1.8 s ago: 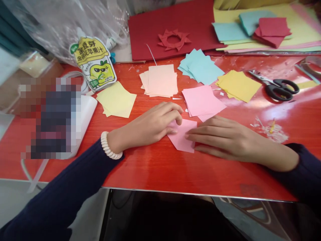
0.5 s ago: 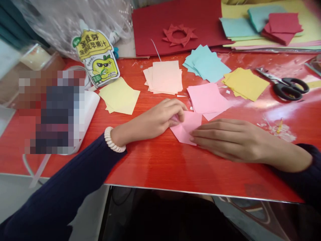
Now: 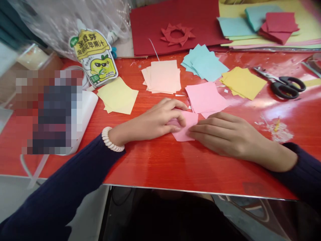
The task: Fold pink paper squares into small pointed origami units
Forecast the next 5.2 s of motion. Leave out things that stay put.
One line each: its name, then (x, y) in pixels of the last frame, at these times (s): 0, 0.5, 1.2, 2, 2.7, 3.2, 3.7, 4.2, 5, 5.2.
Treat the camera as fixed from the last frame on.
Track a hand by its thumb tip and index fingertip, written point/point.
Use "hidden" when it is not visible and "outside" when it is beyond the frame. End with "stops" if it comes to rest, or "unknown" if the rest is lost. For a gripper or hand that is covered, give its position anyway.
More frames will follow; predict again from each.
left hand: (177, 126)/(184, 130) (178, 128)/(177, 127) (183, 141)/(175, 131) (183, 137)/(174, 129) (187, 133)/(176, 127) (185, 133)/(177, 128) (186, 133)/(179, 127) (176, 127)/(178, 130) (175, 129)/(175, 131) (176, 129)/(174, 132)
right hand: (199, 139)/(189, 141) (190, 128)/(189, 133) (186, 127)/(185, 130) (194, 129)/(191, 128) (193, 126)/(190, 129) (192, 126)/(191, 125) (192, 128)/(190, 124) (189, 130)/(189, 130) (186, 127)/(195, 132) (186, 126)/(191, 130)

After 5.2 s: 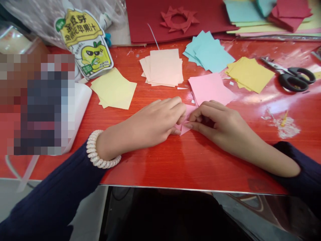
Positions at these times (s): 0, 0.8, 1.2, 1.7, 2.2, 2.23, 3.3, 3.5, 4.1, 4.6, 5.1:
pink folded origami paper: (185, 120) (186, 119) (188, 117) (185, 119) (182, 117) (182, 118) (183, 129) (184, 128) stops
left hand: (179, 125)/(177, 128) (185, 128)/(178, 126) (186, 129)/(178, 124) (184, 135)/(180, 123) (173, 123)/(170, 113) (173, 122)/(170, 113) (178, 127)/(173, 123) (178, 125)/(174, 122) (179, 136)/(175, 136) (178, 138)/(181, 130) (186, 141)/(179, 128)
right hand: (189, 122)/(194, 125) (190, 123)/(193, 120) (192, 123)/(207, 120) (200, 120)/(204, 119) (200, 133)/(192, 129) (200, 134)/(192, 131) (207, 147)/(187, 148) (204, 148)/(188, 149) (189, 137)/(182, 139) (190, 132)/(189, 135) (193, 130)/(191, 135)

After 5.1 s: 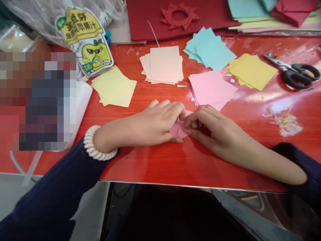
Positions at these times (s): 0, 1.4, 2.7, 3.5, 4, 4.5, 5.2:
pink folded origami paper: (181, 126) (182, 126) (176, 135) (178, 136) (179, 134) (179, 133) (178, 129)
left hand: (185, 139)/(178, 126) (187, 138)/(178, 128) (175, 120)/(176, 123) (175, 126)/(171, 126) (174, 130)/(172, 125) (174, 130)/(172, 126) (172, 133)/(172, 127)
right hand: (193, 127)/(190, 132) (183, 132)/(188, 132) (199, 165)/(178, 162) (200, 145)/(185, 140) (204, 144)/(185, 138) (200, 144)/(183, 139) (187, 132)/(187, 136)

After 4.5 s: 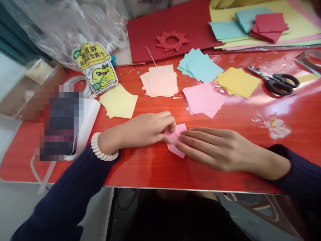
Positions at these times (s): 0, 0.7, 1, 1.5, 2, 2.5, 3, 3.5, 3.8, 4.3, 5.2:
pink folded origami paper: (177, 140) (176, 136) (175, 136) (175, 136) (176, 136) (179, 136) (178, 136) (179, 136) (179, 136) (180, 137) (186, 118)
left hand: (172, 137)/(171, 134) (171, 140)/(170, 135) (177, 143)/(171, 136) (178, 144)/(172, 136) (172, 142)/(171, 135) (176, 141)/(171, 134) (176, 140)/(171, 134) (176, 139)/(171, 134) (176, 139)/(172, 135) (175, 135)/(172, 135) (191, 118)/(190, 120)
right hand: (195, 149)/(180, 145) (184, 139)/(184, 143) (182, 137)/(187, 143) (182, 137)/(186, 141) (186, 138)/(189, 138) (193, 138)/(190, 136) (189, 140)/(190, 136) (188, 138)/(195, 134) (191, 138)/(198, 135) (184, 139)/(191, 135) (189, 124)/(192, 129)

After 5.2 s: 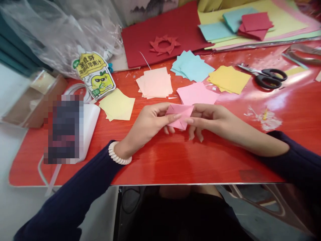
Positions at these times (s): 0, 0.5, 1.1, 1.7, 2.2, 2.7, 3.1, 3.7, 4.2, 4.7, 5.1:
pink folded origami paper: (179, 116) (190, 107) (205, 99) (206, 103) (205, 104) (201, 104) (201, 106) (204, 109) (205, 109) (202, 113) (201, 112)
left hand: (184, 116)/(184, 117) (190, 105)/(191, 98) (206, 103)/(208, 91) (193, 103)/(203, 101) (203, 104)/(200, 103) (198, 101)/(194, 111) (195, 104)/(196, 109) (204, 109)/(194, 122) (204, 110)/(194, 122) (207, 113)/(198, 122) (211, 119)/(199, 124)
right hand: (182, 121)/(186, 126) (197, 105)/(192, 112) (211, 101)/(207, 96) (215, 99)/(213, 101) (213, 95)/(206, 95) (207, 98)/(204, 97) (206, 96)/(207, 102) (204, 98)/(211, 108) (210, 94)/(212, 107) (202, 101)/(206, 112) (202, 106)/(212, 115)

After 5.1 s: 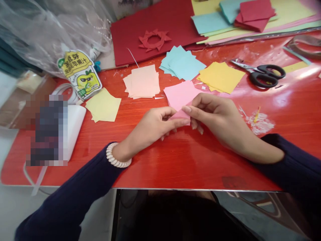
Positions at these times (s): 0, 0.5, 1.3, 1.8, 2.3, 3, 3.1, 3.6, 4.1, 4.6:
pink folded origami paper: (182, 116) (180, 118) (181, 121) (182, 122) (198, 102) (186, 117) (187, 113) (186, 111) (187, 108) (183, 109)
left hand: (192, 123)/(182, 127) (190, 126)/(183, 132) (191, 129)/(183, 136) (194, 128)/(187, 134) (170, 98)/(174, 111) (185, 109)/(173, 125) (181, 106)/(177, 114) (184, 116)/(189, 109) (180, 115)/(185, 114) (180, 110)/(178, 114)
right hand: (181, 110)/(192, 119) (179, 110)/(186, 117) (180, 108)/(194, 122) (180, 112)/(193, 123) (204, 85)/(210, 103) (189, 99)/(198, 118) (191, 95)/(200, 113) (187, 101)/(191, 106) (187, 105)/(187, 107) (184, 107)/(184, 112)

